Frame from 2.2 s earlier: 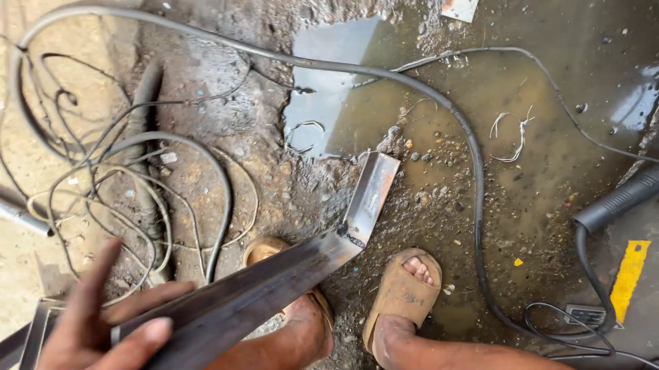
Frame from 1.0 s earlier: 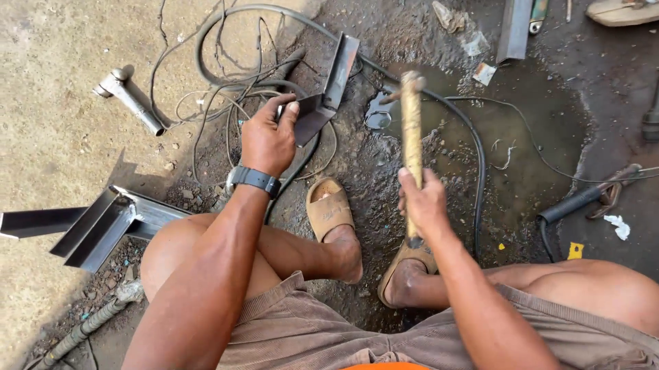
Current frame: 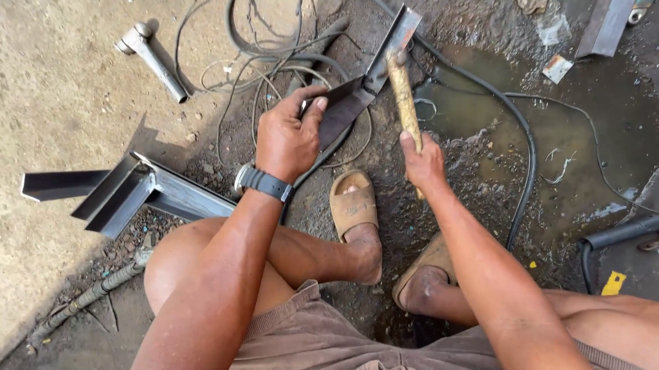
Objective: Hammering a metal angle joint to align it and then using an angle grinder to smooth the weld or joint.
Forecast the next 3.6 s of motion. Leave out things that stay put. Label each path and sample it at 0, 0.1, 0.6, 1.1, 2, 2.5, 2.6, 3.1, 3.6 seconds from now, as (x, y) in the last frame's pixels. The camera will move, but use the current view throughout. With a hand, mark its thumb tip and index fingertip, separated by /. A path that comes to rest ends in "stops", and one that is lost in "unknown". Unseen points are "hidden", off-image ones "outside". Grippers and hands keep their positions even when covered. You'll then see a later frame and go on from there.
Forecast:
L-shaped welded angle iron piece: (344, 105) (344, 110) (346, 111) (349, 96) (353, 101) (354, 99) (356, 99) (353, 98) (354, 89)
left hand: (318, 103)/(326, 92) (319, 104)/(327, 92) (326, 101)/(332, 90) (331, 94)/(337, 81) (331, 91)/(338, 77) (335, 90)/(341, 77) (334, 89)/(341, 77) (326, 86)/(332, 74) (321, 87)/(327, 77)
right hand: (404, 139)/(408, 154) (402, 141)/(407, 155) (399, 143)/(404, 159) (405, 137)/(406, 153) (397, 148)/(403, 162) (397, 144)/(401, 160) (400, 139)/(397, 155) (400, 131)/(386, 150) (410, 123)/(387, 142)

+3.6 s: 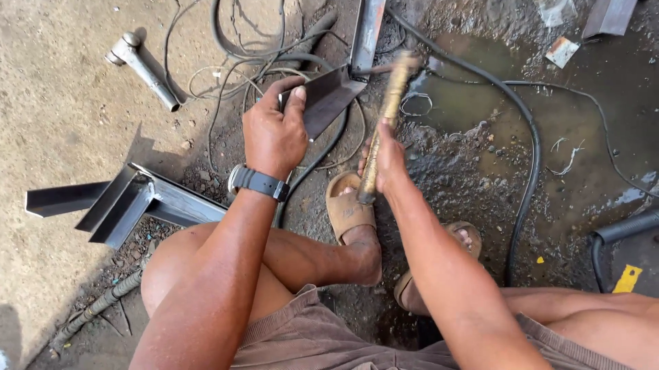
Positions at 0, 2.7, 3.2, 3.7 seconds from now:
L-shaped welded angle iron piece: (329, 95) (373, 121) (402, 170) (455, 184)
left hand: (294, 95)/(301, 83) (382, 199)/(356, 176) (433, 221)/(413, 206) (488, 218)/(482, 212)

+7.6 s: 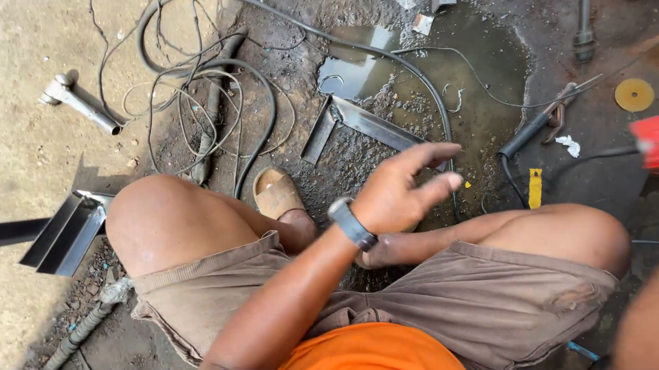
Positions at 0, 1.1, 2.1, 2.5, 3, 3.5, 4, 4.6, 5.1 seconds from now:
red angle grinder: hidden (399, 149) (360, 157) (355, 149) (353, 150) (348, 143) (356, 150) (357, 152) (361, 157)
left hand: (449, 178)/(455, 149) (391, 208)/(387, 195) (362, 157)/(353, 161) (355, 151)/(346, 155) (354, 151)/(345, 156) (348, 141)/(340, 146) (356, 149)/(348, 154) (361, 150)/(353, 155) (366, 151)/(358, 158)

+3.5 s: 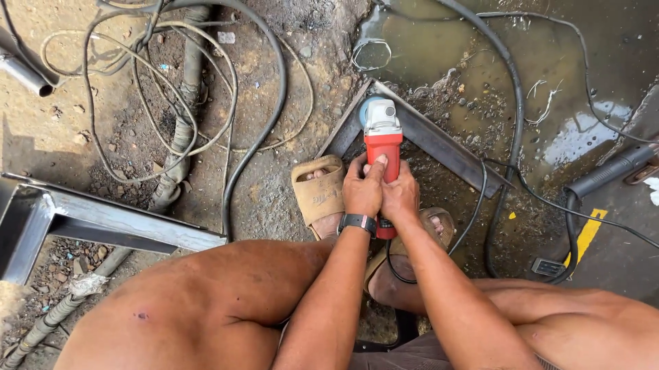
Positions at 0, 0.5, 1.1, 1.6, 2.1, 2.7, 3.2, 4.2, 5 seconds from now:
red angle grinder: (383, 156) (393, 168) (393, 168) (396, 175) (393, 169) (386, 167) (385, 168) (387, 157) (403, 180)
left hand: (384, 155)/(370, 150) (393, 169)/(379, 164) (400, 170)/(384, 162) (406, 174)/(390, 168) (399, 168)/(384, 164) (392, 167)/(377, 164) (392, 161)/(376, 160) (393, 153)/(379, 154) (411, 176)/(396, 169)
right hand: (372, 163)/(382, 167) (383, 176)/(391, 180) (383, 181)/(394, 182) (382, 183)/(414, 162) (383, 180)/(414, 158) (382, 180)/(406, 155) (381, 178)/(405, 152) (381, 175)/(405, 148) (390, 190)/(416, 168)

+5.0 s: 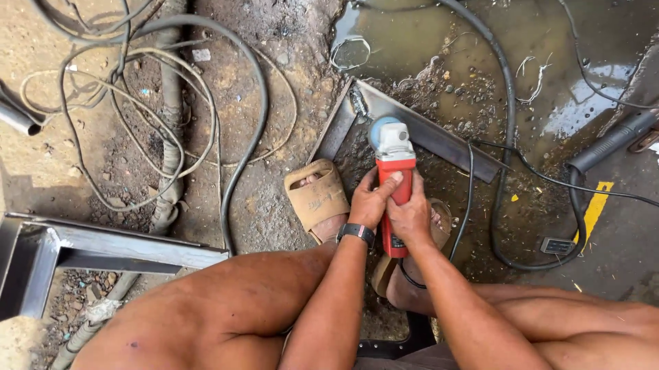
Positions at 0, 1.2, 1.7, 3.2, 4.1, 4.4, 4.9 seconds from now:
red angle grinder: (395, 177) (377, 169) (381, 173) (376, 156) (385, 171) stops
left hand: (402, 172)/(388, 166) (390, 164)/(374, 161) (391, 166)/(375, 163) (388, 145)/(374, 147) (401, 170)/(382, 167) (400, 164)/(383, 162) (401, 163)/(386, 161)
right hand: (383, 188)/(408, 163) (373, 179)/(387, 162) (374, 179)/(387, 163) (370, 162)/(383, 151) (375, 180)/(394, 166) (374, 176)/(392, 163) (380, 174)/(395, 164)

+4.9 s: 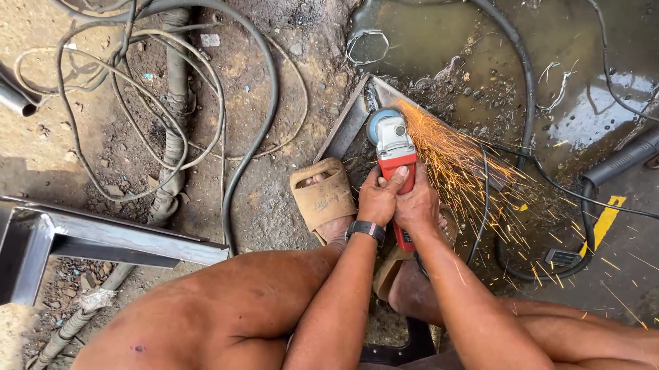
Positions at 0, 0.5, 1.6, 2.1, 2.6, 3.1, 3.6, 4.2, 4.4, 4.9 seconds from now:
left hand: (413, 167)/(396, 163) (418, 175)/(404, 171) (408, 167)/(394, 166) (413, 167)/(399, 166) (413, 172)/(396, 169) (396, 171)/(377, 168) (397, 169)/(379, 166) stops
right hand: (391, 178)/(407, 168) (393, 184)/(418, 168) (392, 178)/(408, 159) (392, 175)/(406, 166) (392, 180)/(410, 168) (383, 181)/(396, 161) stops

